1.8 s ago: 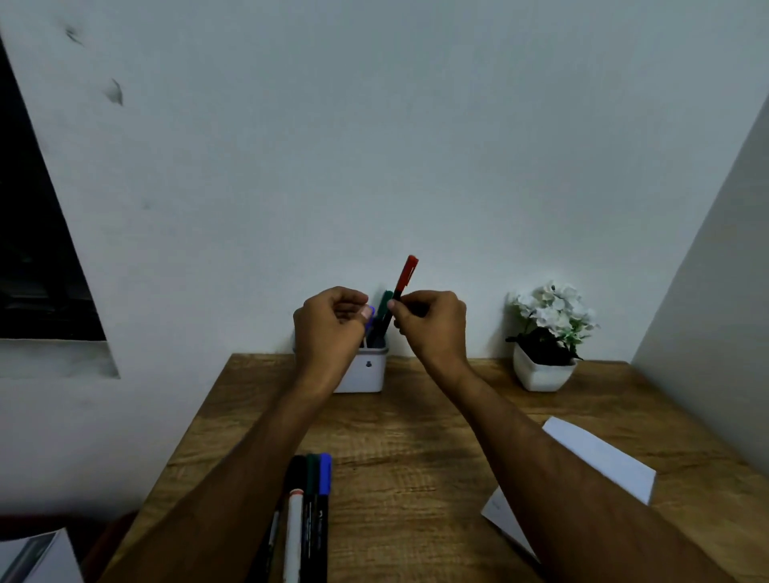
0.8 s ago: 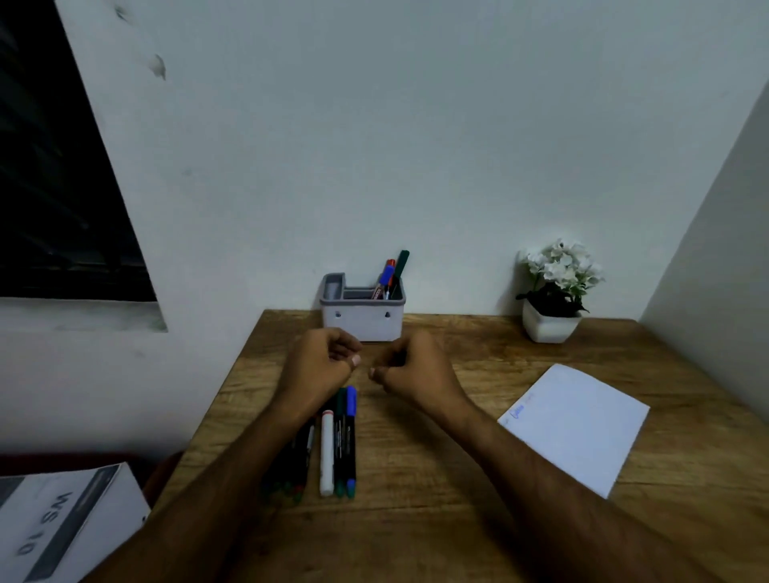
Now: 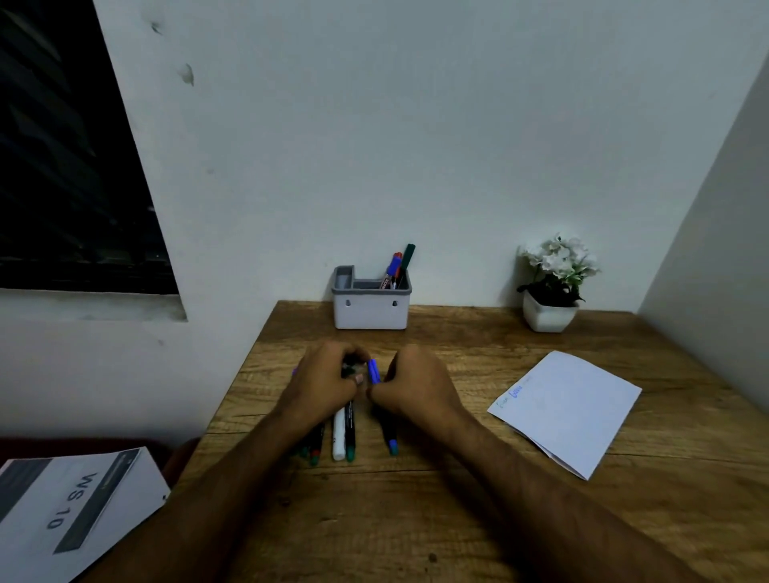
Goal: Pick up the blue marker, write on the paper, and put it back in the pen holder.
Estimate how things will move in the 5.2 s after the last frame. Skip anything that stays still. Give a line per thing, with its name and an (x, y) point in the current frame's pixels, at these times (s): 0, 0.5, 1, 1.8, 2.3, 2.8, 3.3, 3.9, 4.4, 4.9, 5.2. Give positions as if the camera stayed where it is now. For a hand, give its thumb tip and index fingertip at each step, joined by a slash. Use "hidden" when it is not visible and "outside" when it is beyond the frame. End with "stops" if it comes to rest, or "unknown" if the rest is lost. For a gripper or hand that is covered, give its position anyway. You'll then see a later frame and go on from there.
blue marker with black barrel: (383, 406) (447, 371) (496, 366) (547, 370) (595, 322) (571, 349) (568, 353) (574, 352) (574, 350) (579, 347) (593, 340)
blue marker cap: (373, 371) (425, 341) (474, 337) (480, 351) stops
left hand: (360, 377)/(372, 356) (425, 356)/(424, 331) (469, 343)/(467, 336) (480, 358)/(472, 346) (506, 370)/(516, 354) (507, 384)/(521, 358) (507, 384)/(524, 359) (506, 384)/(523, 363) (506, 385)/(523, 362) (504, 385)/(520, 366) (483, 358)/(486, 336)
right hand: (370, 385)/(386, 384) (435, 357)/(434, 360) (486, 350)/(496, 381) (552, 347)/(532, 334) (573, 329)/(571, 333) (551, 362)/(546, 362) (545, 362)/(544, 368) (548, 362)/(546, 367) (548, 361)/(547, 365) (554, 356)/(552, 362) (567, 334)/(560, 344)

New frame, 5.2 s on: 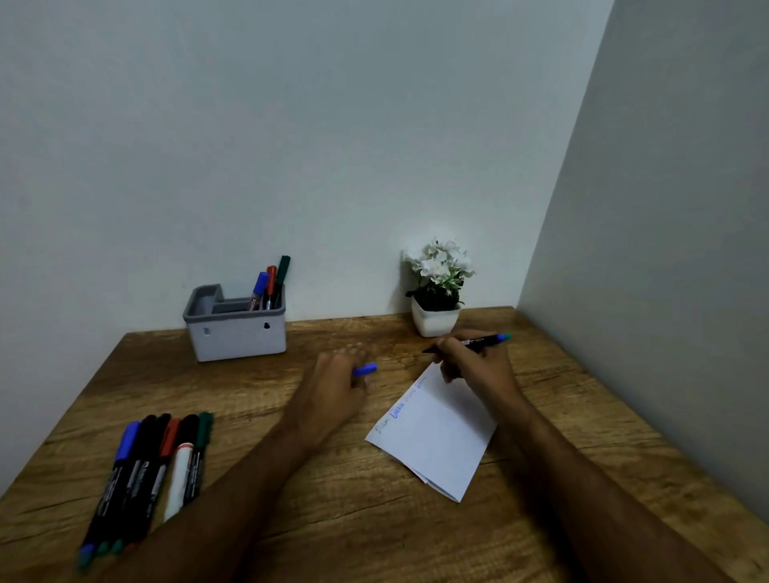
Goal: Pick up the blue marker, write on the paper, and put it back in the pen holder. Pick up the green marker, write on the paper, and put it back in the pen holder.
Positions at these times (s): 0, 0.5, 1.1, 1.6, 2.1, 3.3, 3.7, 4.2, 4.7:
blue marker with black barrel: (469, 345) (450, 352) (440, 357) (430, 358) (391, 357) (222, 283) (236, 295) stops
blue marker cap: (363, 370) (361, 372) (360, 362) (385, 365) (347, 363) (221, 270) (237, 292) stops
green marker with black barrel: (197, 464) (197, 464) (197, 464) (197, 464) (197, 464) (197, 464) (197, 464) (197, 464) (232, 462)
left hand: (366, 377)/(369, 351) (354, 369)/(360, 370) (353, 365)/(353, 348) (373, 367)/(379, 352) (338, 364)/(344, 349) (219, 268)/(216, 253) (202, 309)/(195, 294) (200, 418)/(208, 385) (204, 424)/(215, 392)
right hand: (443, 342)/(438, 353) (424, 350)/(423, 352) (425, 351)/(420, 353) (409, 353)/(409, 359) (370, 354)/(371, 359) (226, 289)/(235, 282) (240, 311)/(249, 299) (200, 435)/(218, 430) (215, 435)/(233, 430)

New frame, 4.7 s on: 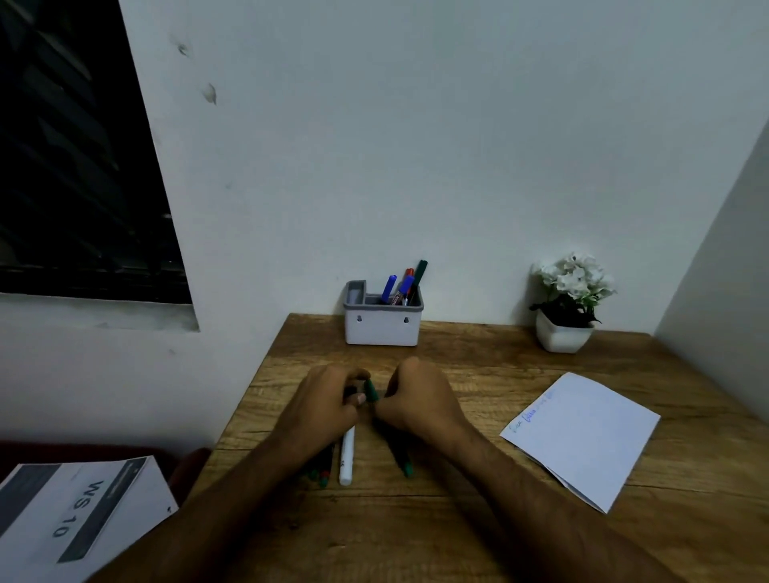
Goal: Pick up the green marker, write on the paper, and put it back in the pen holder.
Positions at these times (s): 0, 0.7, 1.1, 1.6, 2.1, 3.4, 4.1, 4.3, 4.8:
green marker with black barrel: (388, 428) (492, 379) (545, 376) (582, 386) (632, 327) (605, 369) (604, 367) (606, 367) (619, 362)
green marker cap: (371, 392) (463, 364) (457, 350) (477, 376) hidden (476, 382) stops
left hand: (364, 393)/(372, 369) (465, 371)/(474, 362) (460, 351)/(466, 342) (482, 380)/(487, 371) (514, 402)/(521, 401) (510, 425)/(532, 406) stops
right hand: (373, 403)/(386, 403) (473, 372)/(471, 374) (520, 373)/(531, 385) (576, 367)/(559, 352) (612, 345)/(606, 349) (575, 379)/(576, 385) (576, 377)/(578, 382) (576, 374)/(578, 380) (593, 367)/(594, 379)

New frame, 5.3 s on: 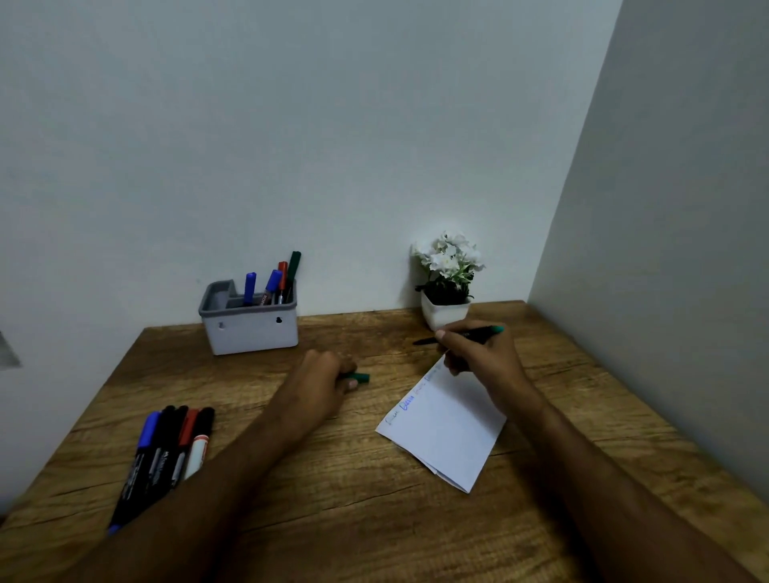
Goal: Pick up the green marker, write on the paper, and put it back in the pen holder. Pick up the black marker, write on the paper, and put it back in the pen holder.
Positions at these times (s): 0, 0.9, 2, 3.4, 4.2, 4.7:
green marker with black barrel: (459, 335) (419, 349) (305, 326) (286, 280) stops
green marker cap: (356, 377) (369, 361) (282, 294) (285, 271) stops
black marker with white barrel: (197, 451) (197, 451) (197, 451) (197, 451) (208, 470) (299, 396)
black marker cap: (204, 421) (204, 421) hidden hidden (198, 426) (266, 385)
left hand: (357, 380)/(361, 366) (365, 364)/(367, 348) (288, 309)/(284, 291) (233, 365)/(239, 343) (180, 427)/(213, 395) (261, 394)/(276, 381)
right hand: (441, 333)/(438, 335) (407, 346)/(406, 349) (308, 338)/(305, 329) (277, 333)/(278, 326) (195, 445)/(220, 435) (286, 394)/(292, 390)

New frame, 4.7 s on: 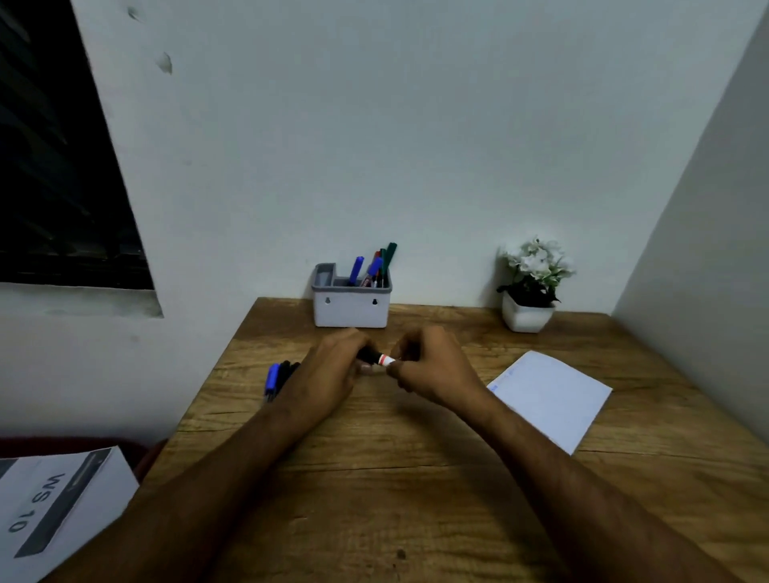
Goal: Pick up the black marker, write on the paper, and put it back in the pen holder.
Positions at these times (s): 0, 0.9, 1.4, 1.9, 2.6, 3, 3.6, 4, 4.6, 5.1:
black marker with white barrel: (400, 367) (503, 359) (525, 358) (554, 345) (529, 390) (526, 391) (531, 394) (531, 390) (535, 385) (537, 387)
black marker cap: (369, 355) (435, 329) (445, 351) stops
left hand: (366, 361)/(379, 352) (420, 339)/(442, 329) (446, 353)/(446, 348) (468, 379)/(474, 351) (476, 407)/(485, 366) stops
right hand: (387, 364)/(391, 362) (478, 347)/(495, 374) (515, 342)/(513, 326) (525, 351)/(519, 343) (504, 396)/(496, 398) (499, 398)/(493, 403) (503, 403)/(503, 411) (502, 398)/(500, 404) (506, 393)/(509, 402) (509, 392)/(510, 399)

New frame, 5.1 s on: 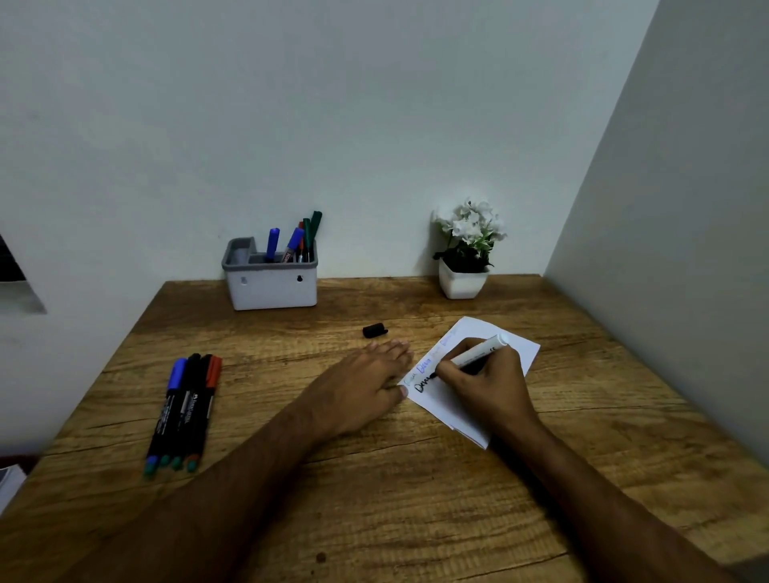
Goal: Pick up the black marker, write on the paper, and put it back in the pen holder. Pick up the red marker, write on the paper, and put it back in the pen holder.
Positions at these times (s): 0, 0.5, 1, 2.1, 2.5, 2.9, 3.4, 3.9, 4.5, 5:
black marker with white barrel: (469, 357) (477, 323) (456, 311) (461, 300) (387, 299) (339, 234) (307, 231) (298, 247) stops
black marker cap: (375, 331) (377, 329) (381, 330) (414, 300) (364, 283) (348, 200) (307, 205) (297, 225) stops
red-capped marker: (205, 411) (205, 411) (205, 411) (205, 411) (205, 411) (205, 411) (205, 411) (205, 411) (205, 411) (227, 407)
left hand: (409, 382)/(416, 341) (379, 333)/(380, 306) (382, 331)/(387, 327) (401, 303)/(419, 289) (361, 285)/(370, 268) (301, 259)/(272, 224) (272, 254)/(238, 221) (274, 278)/(238, 242) (212, 386)/(204, 342) (203, 412)/(207, 361)
right hand: (442, 364)/(443, 371) (453, 320)/(445, 331) (441, 308)/(436, 312) (451, 293)/(437, 299) (389, 311)/(383, 290) (335, 242)/(343, 235) (305, 223)/(314, 229) (322, 248)/(327, 248) (227, 373)/(234, 373) (206, 390)/(226, 386)

